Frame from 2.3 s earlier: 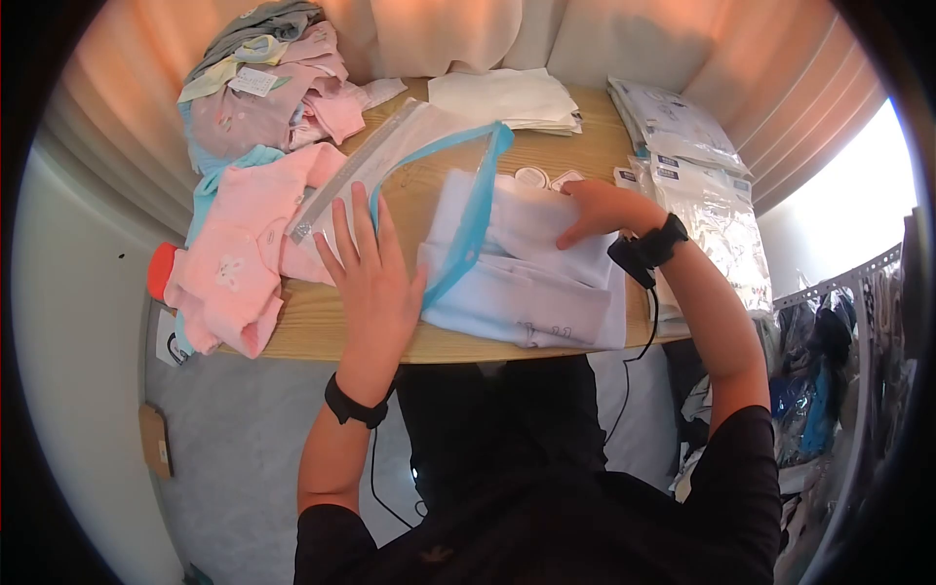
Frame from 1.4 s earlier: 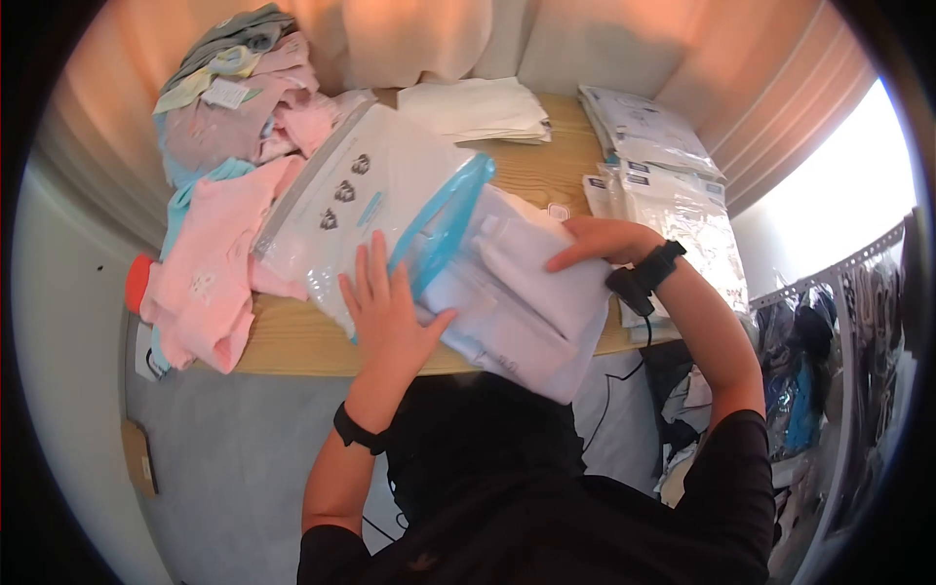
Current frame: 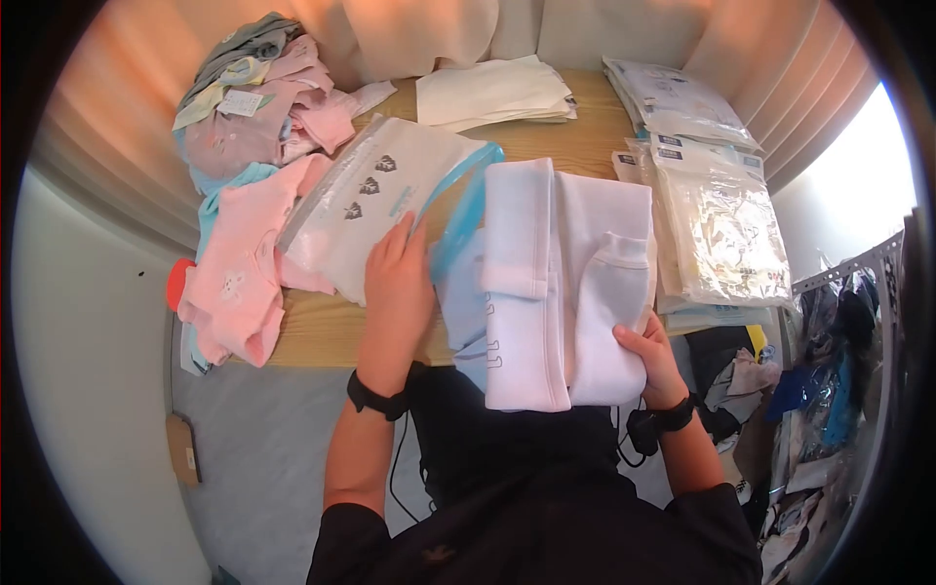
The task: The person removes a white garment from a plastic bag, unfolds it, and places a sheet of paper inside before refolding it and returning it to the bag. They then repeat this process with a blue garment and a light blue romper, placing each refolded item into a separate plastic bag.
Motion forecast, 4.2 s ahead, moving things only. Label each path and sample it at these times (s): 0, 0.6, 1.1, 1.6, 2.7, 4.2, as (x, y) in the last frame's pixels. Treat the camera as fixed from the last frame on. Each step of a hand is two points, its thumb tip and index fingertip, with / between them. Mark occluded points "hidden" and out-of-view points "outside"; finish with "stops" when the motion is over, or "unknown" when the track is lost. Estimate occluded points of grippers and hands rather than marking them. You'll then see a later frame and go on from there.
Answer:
clear plastic bag with blue zip edge: (388, 205) (414, 227) (418, 229) (418, 228) (423, 211) (399, 181)
folded pale blue garment with paper insert: (565, 285) (550, 272) (538, 258) (539, 261) (547, 266) (508, 229)
left hand: (426, 260)/(421, 220) (452, 316)/(469, 244) (453, 308)/(456, 268) (451, 302)/(447, 290) (450, 295)/(456, 274) (476, 155)/(471, 149)
right hand: (616, 328)/(611, 302) (600, 304)/(599, 277) (578, 280)/(589, 252) (582, 278)/(594, 242) (567, 306)/(579, 258) (531, 224)/(535, 215)

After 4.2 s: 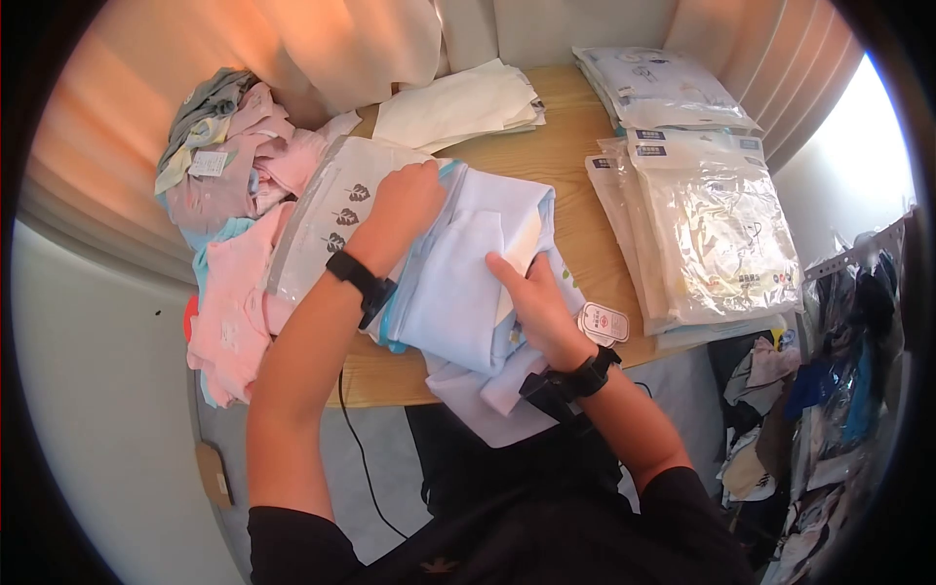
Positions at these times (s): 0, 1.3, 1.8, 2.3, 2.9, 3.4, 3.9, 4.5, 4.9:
clear plastic bag with blue zip edge: (358, 227) (426, 201) (410, 226) (422, 245) (406, 243) (403, 227) (404, 231) (411, 247) (415, 253)
folded pale blue garment with paper insert: (468, 266) (485, 215) (451, 223) (436, 247) (416, 242) (413, 227) (413, 231) (411, 246) (415, 253)
light blue baby top with snap buttons: (494, 392) (494, 392) (494, 392) (494, 392) (494, 392) (494, 392) (494, 392) (494, 392) (511, 352)
white clothing hang tags: (603, 323) (603, 323) (603, 323) (516, 312) (531, 296) (444, 273) (408, 297) hidden hidden
left hand: (431, 187)/(428, 181) (435, 307)/(460, 266) (435, 286)/(440, 266) (429, 299)/(436, 289) (401, 318)/(409, 257) (380, 300)/(374, 251) (382, 311)/(371, 262) (406, 333)/(416, 323) (431, 357)/(426, 350)
right hand: (488, 261)/(499, 245) (494, 241)/(493, 226) (460, 258)/(451, 239) (490, 319)/(473, 283) (539, 308)/(541, 299) (449, 268)/(445, 286) (412, 291)/(422, 279) (496, 310)/(503, 271) (553, 351)/(572, 305)

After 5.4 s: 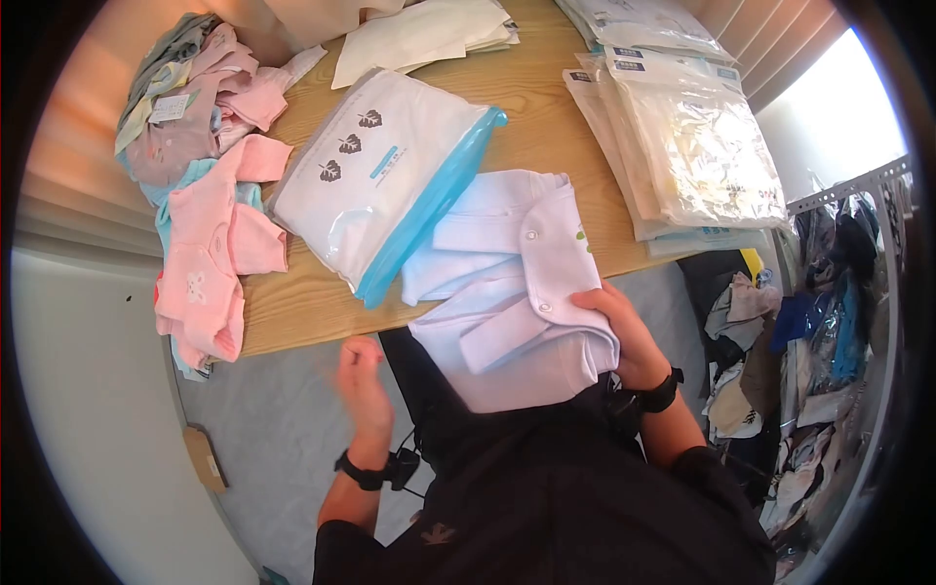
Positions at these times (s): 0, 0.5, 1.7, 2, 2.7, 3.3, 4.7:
light blue baby top with snap buttons: (515, 290) (521, 293) (459, 343) (462, 338) (487, 343) (505, 301) hidden
left hand: (366, 349)/(372, 352) (499, 386)/(511, 343) (422, 412)/(410, 376) (437, 408)/(425, 372) (464, 456)/(451, 409) (512, 403)/(511, 365) (386, 245)/(374, 195)
right hand: (576, 294)/(556, 280) (587, 307)/(553, 299) (534, 324)/(490, 322) (530, 296)/(471, 295) (599, 317)/(550, 312) (583, 313)/(533, 303) unknown

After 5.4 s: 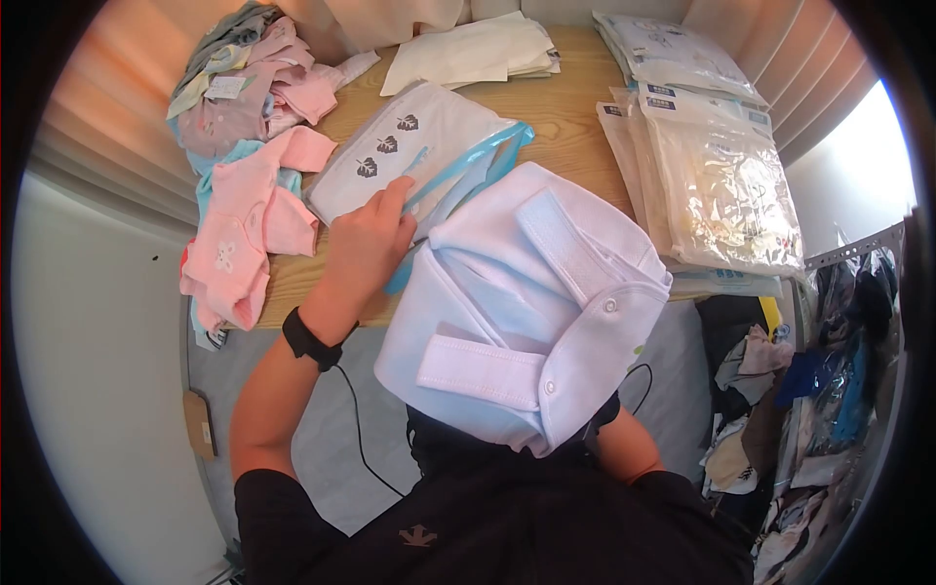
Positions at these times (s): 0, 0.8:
left hand: (404, 218)/(406, 185) (398, 253)/(389, 242)

